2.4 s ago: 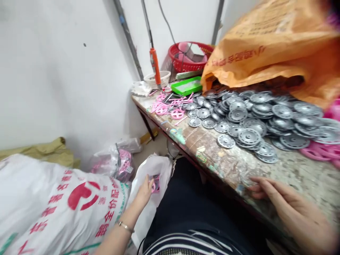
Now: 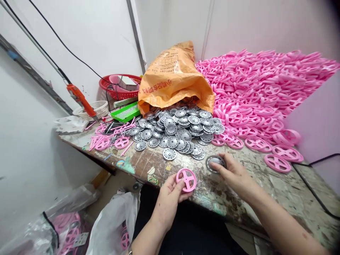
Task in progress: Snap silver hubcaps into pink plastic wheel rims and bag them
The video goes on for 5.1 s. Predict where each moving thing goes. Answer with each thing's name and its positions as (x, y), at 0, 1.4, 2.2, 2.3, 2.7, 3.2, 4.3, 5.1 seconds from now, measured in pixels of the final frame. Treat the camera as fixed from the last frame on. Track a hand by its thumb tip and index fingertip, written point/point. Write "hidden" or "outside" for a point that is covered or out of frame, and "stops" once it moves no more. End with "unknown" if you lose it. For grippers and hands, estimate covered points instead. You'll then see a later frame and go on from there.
pink plastic wheel rim: hidden hidden (207, 152) (188, 174) (181, 181) (181, 185) hidden hidden
silver hubcap: (169, 154) (174, 150) (211, 161) (211, 161) (211, 161) (183, 187) hidden hidden
pink plastic wheel rim: hidden hidden (227, 142) (227, 142) (227, 142) (227, 142) (225, 140) (159, 180)
left hand: (185, 179)/(187, 174) (129, 217)/(131, 211) (168, 195)/(169, 180) (185, 188)/(183, 170) (176, 179)/(180, 174) (180, 188)/(183, 176) (121, 222)/(122, 214) (157, 177)/(160, 172)
right hand: (210, 164)/(208, 157) (177, 149)/(176, 155) (210, 160)/(212, 165) (196, 180)/(196, 187) (210, 163)/(215, 156) (183, 186)/(179, 170) (223, 141)/(223, 140) (170, 142)/(172, 138)

